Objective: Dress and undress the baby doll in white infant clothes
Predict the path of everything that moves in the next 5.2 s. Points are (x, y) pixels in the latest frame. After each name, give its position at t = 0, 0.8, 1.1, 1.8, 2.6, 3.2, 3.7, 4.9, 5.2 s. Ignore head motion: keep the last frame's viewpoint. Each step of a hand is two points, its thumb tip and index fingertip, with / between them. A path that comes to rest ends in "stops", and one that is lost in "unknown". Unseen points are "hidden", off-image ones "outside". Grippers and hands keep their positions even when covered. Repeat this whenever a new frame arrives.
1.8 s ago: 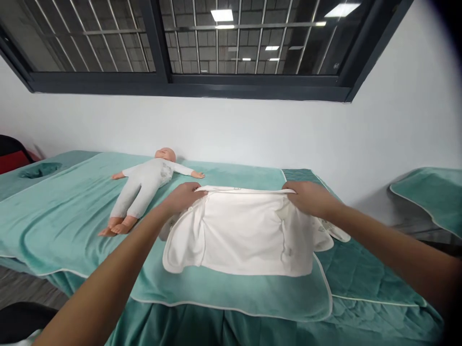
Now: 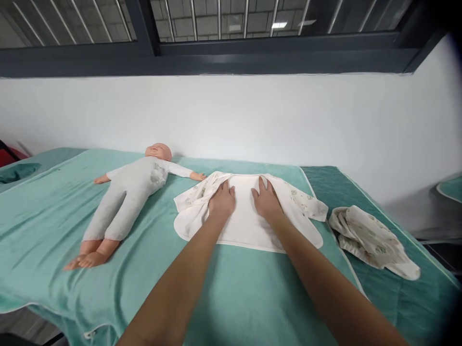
white printed baby shirt: (245, 211) (245, 212) (245, 213) (244, 211) (244, 218) (243, 220) (253, 220) (249, 214) (247, 214)
left hand: (233, 186)/(226, 180) (233, 194)/(226, 189) (233, 201)/(225, 192) (236, 222)/(233, 211) (178, 208)/(184, 198) (193, 207)/(195, 200) (221, 233)/(223, 232) (206, 228)/(210, 222) (205, 229)/(210, 222)
right hand: (255, 189)/(261, 177) (253, 195)/(260, 186) (253, 200)/(260, 190) (250, 216)/(256, 203) (224, 196)/(231, 189) (227, 192)/(228, 189) (236, 195)/(237, 190) (237, 279)/(230, 246) (271, 208)/(272, 194)

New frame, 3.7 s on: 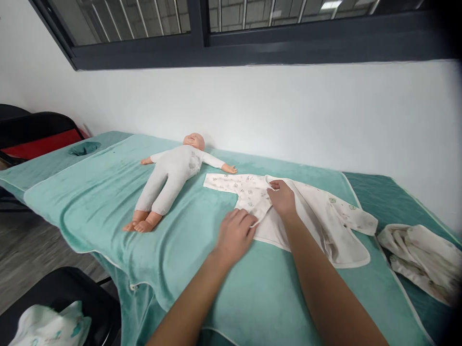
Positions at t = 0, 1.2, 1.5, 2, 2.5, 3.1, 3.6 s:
white printed baby shirt: (282, 217) (278, 211) (276, 210) (271, 214) stops
baby doll: (176, 165) (176, 165) (176, 165) (176, 165) (176, 165) (176, 169) (196, 167)
left hand: (254, 222)/(255, 223) (237, 215)/(240, 210) (237, 216)/(241, 211) (244, 215)/(243, 198) (239, 234)/(238, 215) (158, 175)/(156, 170) (179, 161)/(189, 168)
right hand: (268, 190)/(268, 184) (271, 268)/(263, 236) (309, 208)/(309, 193) (310, 217)/(312, 203) (306, 298)/(319, 266) (199, 155)/(206, 154) (200, 138)/(208, 142)

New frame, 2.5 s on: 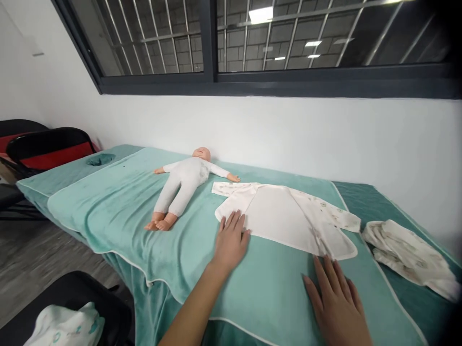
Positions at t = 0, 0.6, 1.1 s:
baby doll: (189, 175) (188, 177) (206, 175)
left hand: (246, 229)/(245, 214) (175, 181)/(172, 177) (194, 169)/(201, 175)
right hand: (306, 282)/(315, 254) (208, 165)/(214, 164) (210, 150)/(216, 154)

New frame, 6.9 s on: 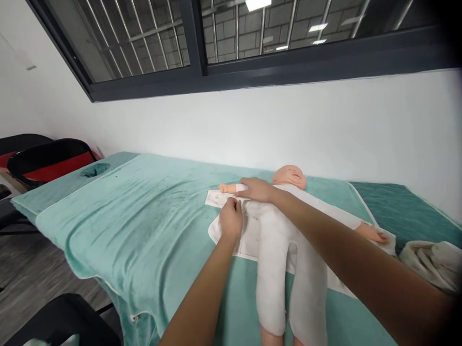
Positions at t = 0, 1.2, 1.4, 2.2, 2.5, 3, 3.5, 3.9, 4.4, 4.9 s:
white printed baby shirt: (251, 229) (254, 231) (255, 232) (258, 219) (271, 214) (276, 212) (277, 217) (284, 212) (275, 222) (309, 236)
baby doll: (289, 226) (298, 232) (298, 230) (295, 222) (285, 218) (287, 221) (287, 221) (287, 221) (287, 221) (282, 218)
left hand: (239, 203)/(241, 207) (240, 203)/(243, 203) (236, 205)/(234, 200) (257, 199)/(257, 198) (273, 184)/(273, 186) (307, 235)/(315, 232) (277, 242)/(283, 240) (285, 221)/(289, 221) (290, 190)/(285, 182) (325, 207)/(323, 202)
right hand: (236, 195)/(241, 192) (250, 193)/(256, 191) (273, 190)/(274, 185) (326, 208)/(324, 200) (310, 209)/(313, 195) (309, 210)/(310, 196) (308, 211)/(309, 197) (308, 211)/(308, 197) (307, 211)/(305, 195) (350, 206)/(336, 206)

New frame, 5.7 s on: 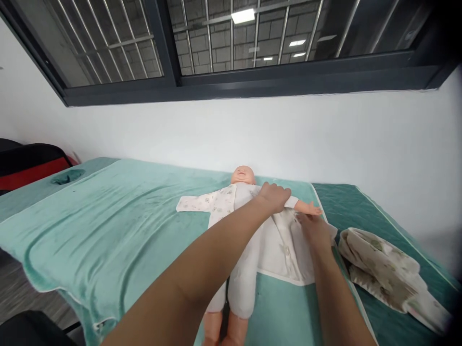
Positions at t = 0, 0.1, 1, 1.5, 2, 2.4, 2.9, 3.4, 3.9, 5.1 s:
white printed baby shirt: (271, 235) (270, 237) (276, 230) (270, 228) (263, 227) (245, 228) (245, 220) (242, 223) stops
left hand: (283, 205)/(284, 198) (281, 205)/(283, 199) (273, 205)/(277, 203) (274, 209)/(275, 205) (266, 202)/(267, 198) (266, 214)/(268, 198) (244, 192)/(253, 188) (240, 201)/(240, 194) (234, 214)/(239, 200) (213, 231)/(217, 222)
right hand: (298, 213)/(298, 214) (285, 216)/(291, 217) (335, 200)/(307, 203) unknown

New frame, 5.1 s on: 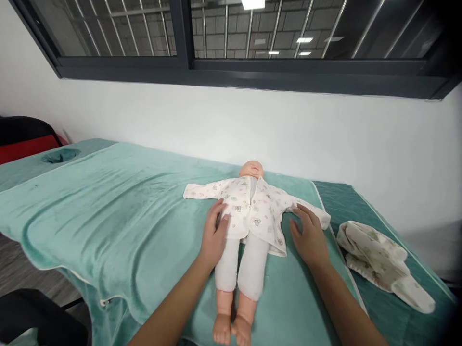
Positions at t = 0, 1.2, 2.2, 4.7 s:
white printed baby shirt: (253, 207) (246, 208) (249, 207) (252, 193)
baby doll: (250, 210) (250, 210) (250, 210) (251, 195)
left hand: (226, 216)/(229, 207) (218, 208)/(221, 208) (215, 233)/(219, 225) (234, 180)/(238, 182)
right hand: (291, 219)/(290, 207) (254, 211)/(253, 193) (279, 248)/(284, 231) (271, 187)/(264, 188)

